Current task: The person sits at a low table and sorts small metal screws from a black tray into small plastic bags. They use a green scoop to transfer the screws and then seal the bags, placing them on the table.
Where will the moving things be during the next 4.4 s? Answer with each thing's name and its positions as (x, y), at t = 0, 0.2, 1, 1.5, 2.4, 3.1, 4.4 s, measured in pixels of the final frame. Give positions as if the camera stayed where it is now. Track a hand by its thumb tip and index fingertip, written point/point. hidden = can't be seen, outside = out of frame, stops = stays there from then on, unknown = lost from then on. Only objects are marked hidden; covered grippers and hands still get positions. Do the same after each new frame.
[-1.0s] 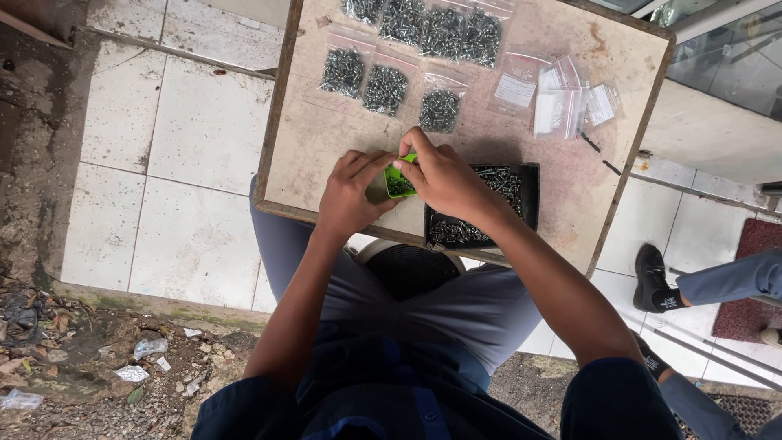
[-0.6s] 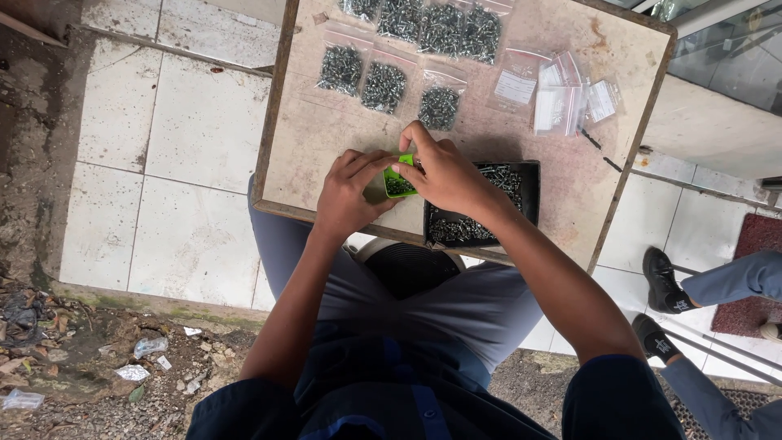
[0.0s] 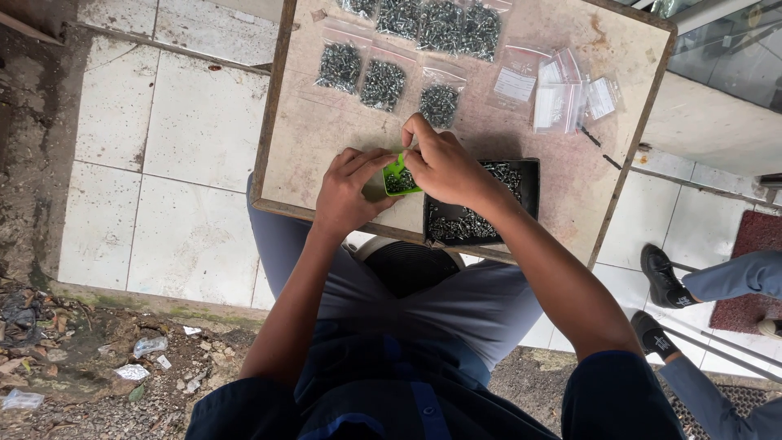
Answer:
right hand: (406, 155)/(407, 146) (413, 159)/(407, 154) (394, 167)/(399, 156) (392, 167)/(404, 162) (411, 175)/(401, 163) (401, 157)/(395, 154) (398, 162)/(394, 147)

